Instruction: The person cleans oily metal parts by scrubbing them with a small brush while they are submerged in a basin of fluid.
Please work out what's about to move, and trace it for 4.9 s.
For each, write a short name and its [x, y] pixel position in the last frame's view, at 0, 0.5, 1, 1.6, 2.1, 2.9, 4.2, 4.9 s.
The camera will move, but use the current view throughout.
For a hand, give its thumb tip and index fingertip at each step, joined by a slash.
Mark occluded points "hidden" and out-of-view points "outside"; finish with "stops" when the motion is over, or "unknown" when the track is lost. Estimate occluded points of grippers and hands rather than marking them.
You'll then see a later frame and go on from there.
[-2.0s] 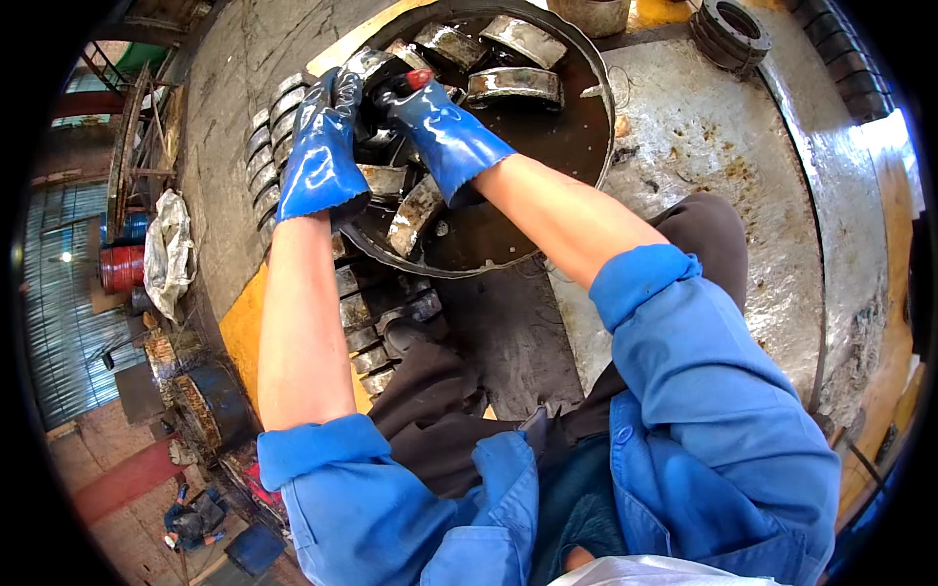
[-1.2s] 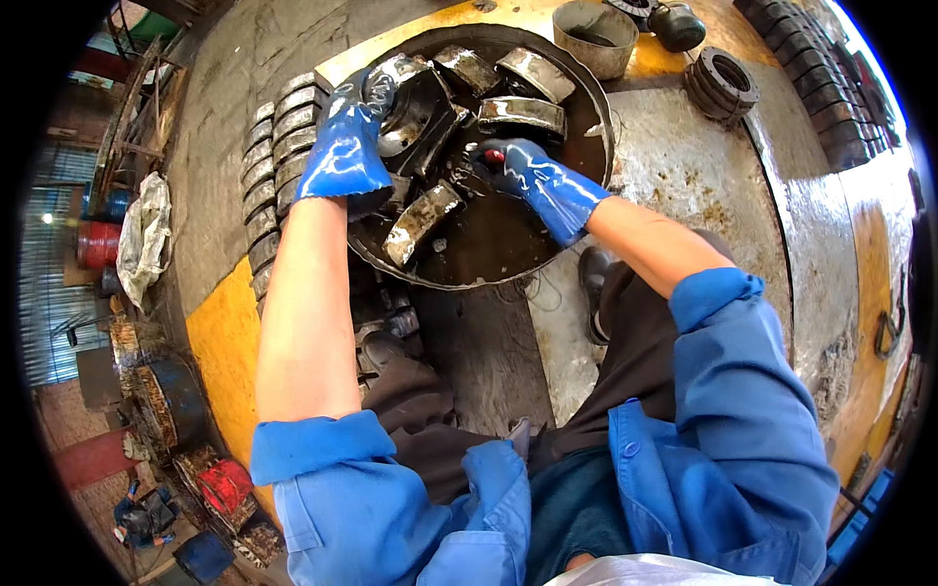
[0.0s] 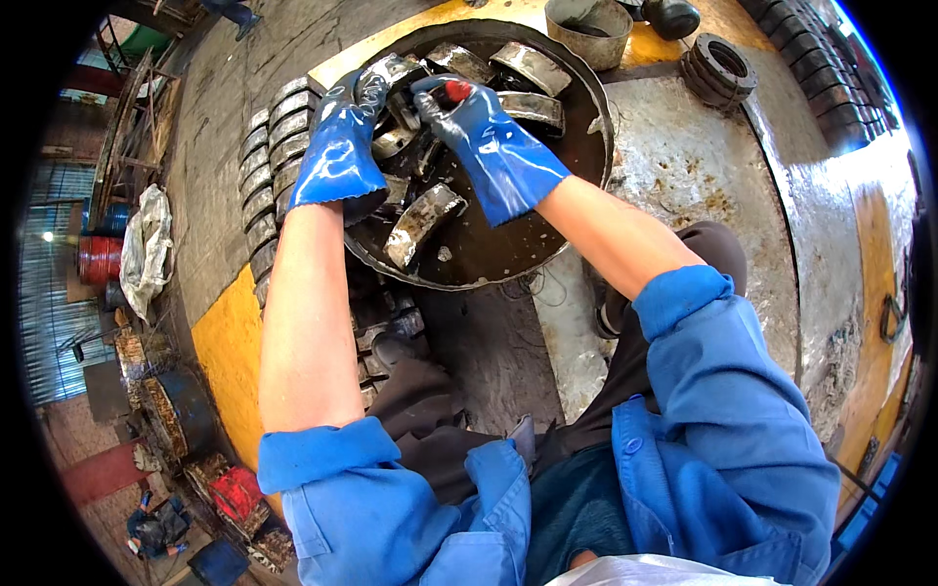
small brush with red handle: [437, 92] [410, 107] [432, 127] [421, 113] [364, 107] [368, 141] [380, 111] [451, 114]
dark square metal housing with round bore: [393, 103] [374, 126] [379, 115] [367, 116] [372, 108] [372, 108] [375, 109] [389, 120]
left hand: [375, 134]/[384, 70] [348, 157]/[353, 88] [351, 78]/[350, 87] [334, 84]/[331, 96] [342, 73]/[347, 84] [351, 73]/[352, 81] [355, 94]/[336, 84] [366, 105]/[343, 89]
right hand: [414, 101]/[414, 91] [392, 110]/[401, 119] [414, 109]/[405, 111] [390, 109]/[379, 112] [359, 125]/[350, 115] [382, 132]/[360, 121] [381, 133]/[366, 120] [435, 129]/[434, 127]

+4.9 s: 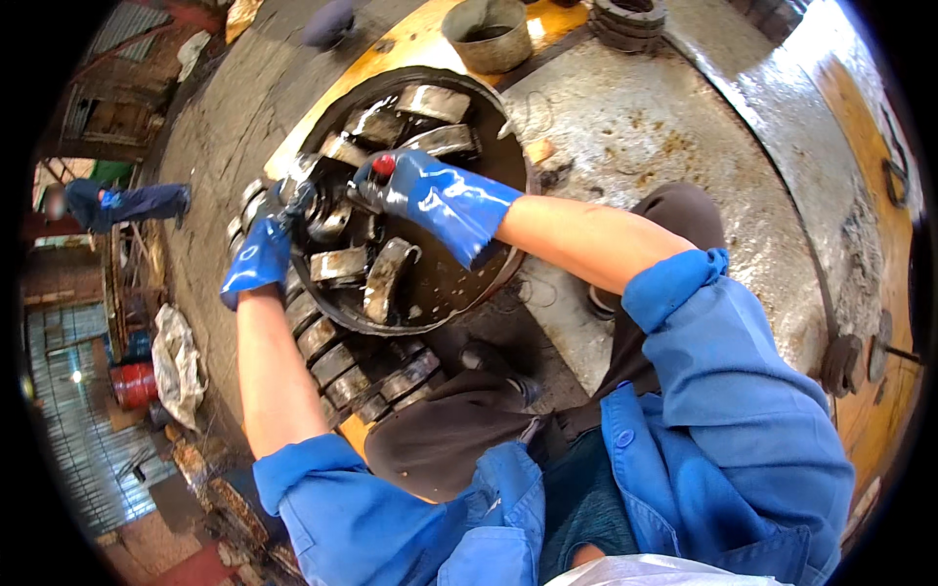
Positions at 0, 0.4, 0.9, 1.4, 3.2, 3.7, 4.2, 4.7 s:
small brush with red handle: [374, 173] [406, 260] [388, 284] [414, 241] [430, 187] [438, 209] [440, 198] [446, 160]
dark square metal housing with round bore: [319, 202] [309, 217] [342, 168] [637, 54] [802, 129] stops
curved oily metal segment: [388, 278] [388, 278] [388, 278] [388, 278] [388, 278] [387, 260] [396, 251] [426, 224]
left hand: [298, 196]/[281, 184] [273, 199]/[283, 205] [374, 112]/[364, 111] outside [378, 253]/[353, 241] [408, 266]/[384, 235] [397, 245]/[392, 238] [440, 237]/[416, 206]
right hand: [364, 192]/[365, 188] [447, 276]/[444, 270] [428, 295]/[424, 289] [445, 244]/[450, 230] [429, 195]/[426, 185] [441, 220]/[435, 208] [445, 206]/[438, 198] [432, 168]/[447, 167]

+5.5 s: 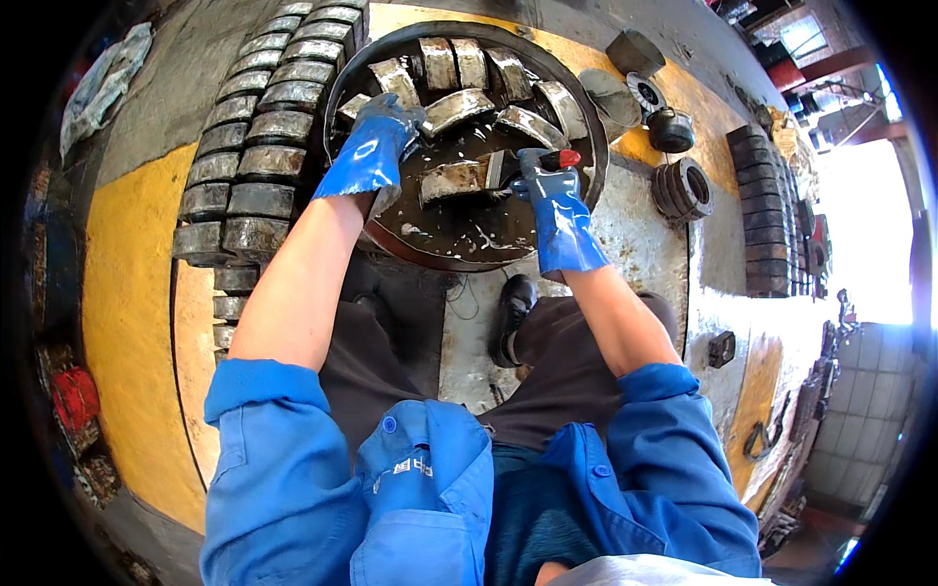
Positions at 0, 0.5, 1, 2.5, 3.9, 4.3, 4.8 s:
small brush with red handle: [531, 164] [434, 152] [549, 158] [527, 164] [497, 176] [458, 161] [474, 200]
curved oily metal segment: [460, 180] [460, 180] [460, 180] [481, 158] [476, 150] [454, 151] [463, 153]
left hand: [425, 113]/[395, 98] [419, 109]/[388, 98] [430, 121]/[404, 108] [465, 186]/[453, 147] [449, 143]/[439, 153] [438, 144]/[431, 155] [447, 142]/[447, 154]
right hand: [519, 164]/[526, 164] [426, 151]/[430, 162] [543, 148]/[538, 157] [514, 161]/[516, 166] [490, 164]/[478, 162] [457, 180]/[452, 176] [474, 199]/[466, 188]

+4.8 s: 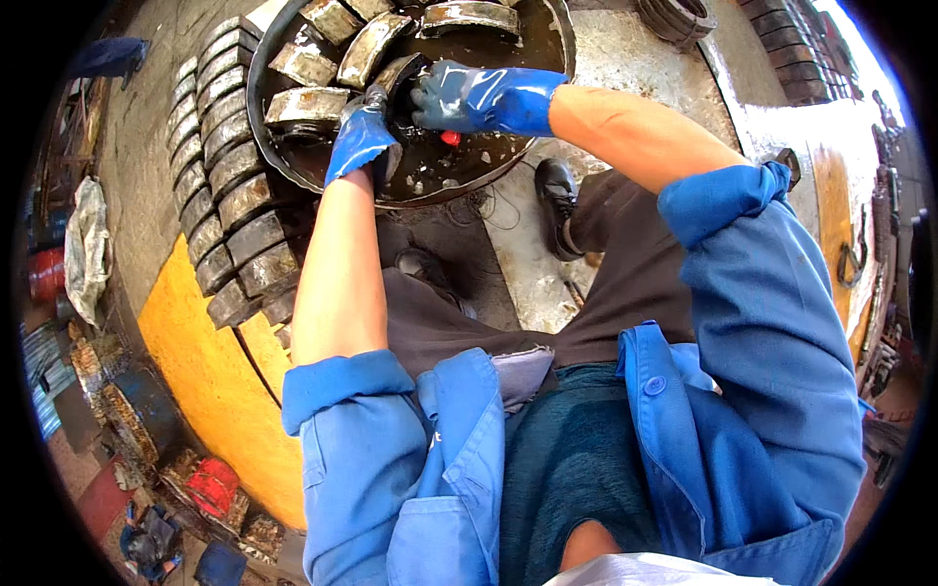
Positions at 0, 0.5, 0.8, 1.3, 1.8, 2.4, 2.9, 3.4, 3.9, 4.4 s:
small brush with red handle: [438, 120] [403, 98] [406, 106] [416, 95] [449, 89] [414, 96] [422, 116] [441, 72] [458, 73] [416, 123]
left hand: [378, 83]/[390, 92] [378, 121]/[375, 120] [381, 116]/[387, 123] [414, 121]/[394, 108] [380, 123]/[369, 116] [380, 110]/[374, 109] [378, 110]/[373, 106] [364, 113]/[361, 116] [385, 113]/[372, 116] [377, 110]/[367, 113]
right hand: [437, 119]/[424, 113] [404, 112]/[404, 107] [405, 122]/[405, 118] [417, 105]/[423, 105] [440, 77]/[428, 84] [412, 117]/[409, 110] [423, 118]/[406, 109] [421, 87]/[424, 95] [431, 71]/[424, 78] [433, 128]/[423, 123]

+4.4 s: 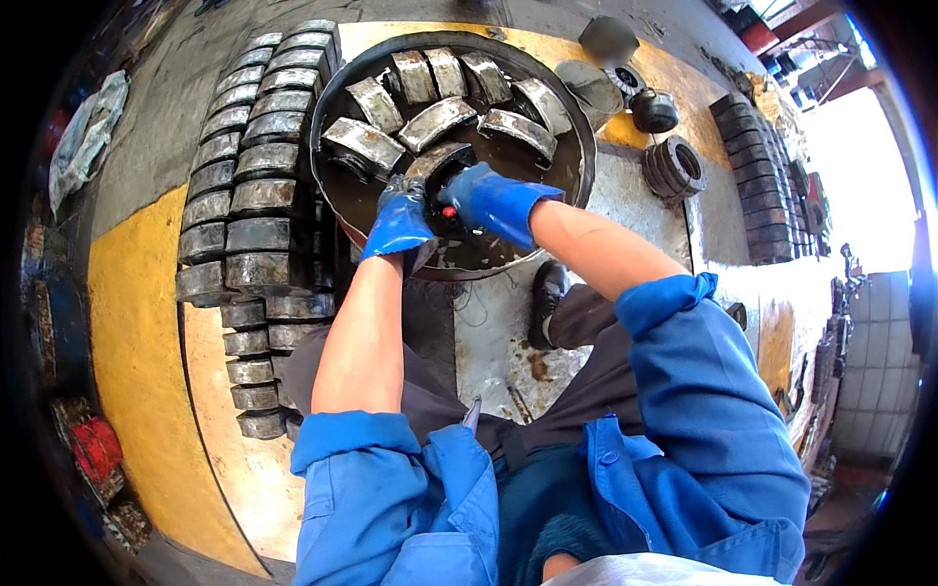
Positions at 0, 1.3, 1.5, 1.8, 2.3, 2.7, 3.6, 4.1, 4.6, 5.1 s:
small brush with red handle: [447, 202] [499, 165] [460, 196] [463, 225] [472, 220] [477, 212] [494, 182] [463, 201] [495, 171] [487, 179]
left hand: [421, 176]/[407, 173] [410, 166]/[420, 180] [390, 169]/[409, 173] [398, 168]/[404, 171] [398, 176]/[398, 173] [399, 178]/[398, 171] [414, 193]/[418, 180] [401, 192]/[406, 182] [411, 185]/[416, 178] [416, 177]/[416, 175]
right hand: [460, 212]/[452, 205] [503, 165]/[501, 159] [457, 195]/[453, 183] [461, 233]/[451, 218] [470, 230]/[457, 218] [489, 221]/[468, 210] [489, 178]/[477, 186] [470, 200]/[451, 182] [471, 171]/[482, 180] [500, 169]/[489, 165]

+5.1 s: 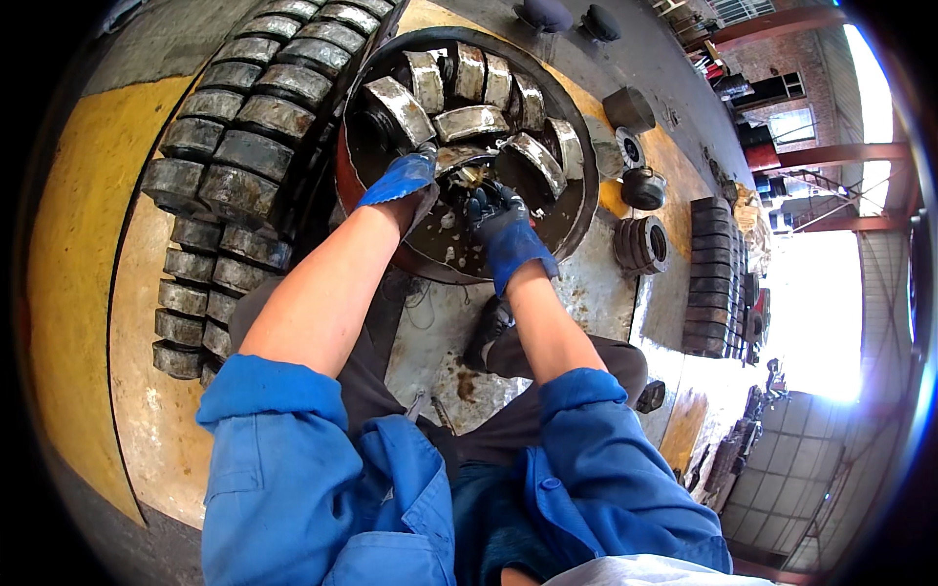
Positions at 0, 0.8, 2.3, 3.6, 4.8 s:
small brush with red handle: [487, 193] [461, 203] [493, 176] stops
left hand: [430, 164]/[427, 163] [424, 168]/[424, 165] [421, 174]/[427, 166] [440, 164]/[446, 168] [422, 149]/[441, 157]
right hand: [503, 189]/[494, 181] [462, 217]/[452, 203] [479, 178]/[484, 188] [465, 192]/[465, 184] [487, 179]/[489, 170]

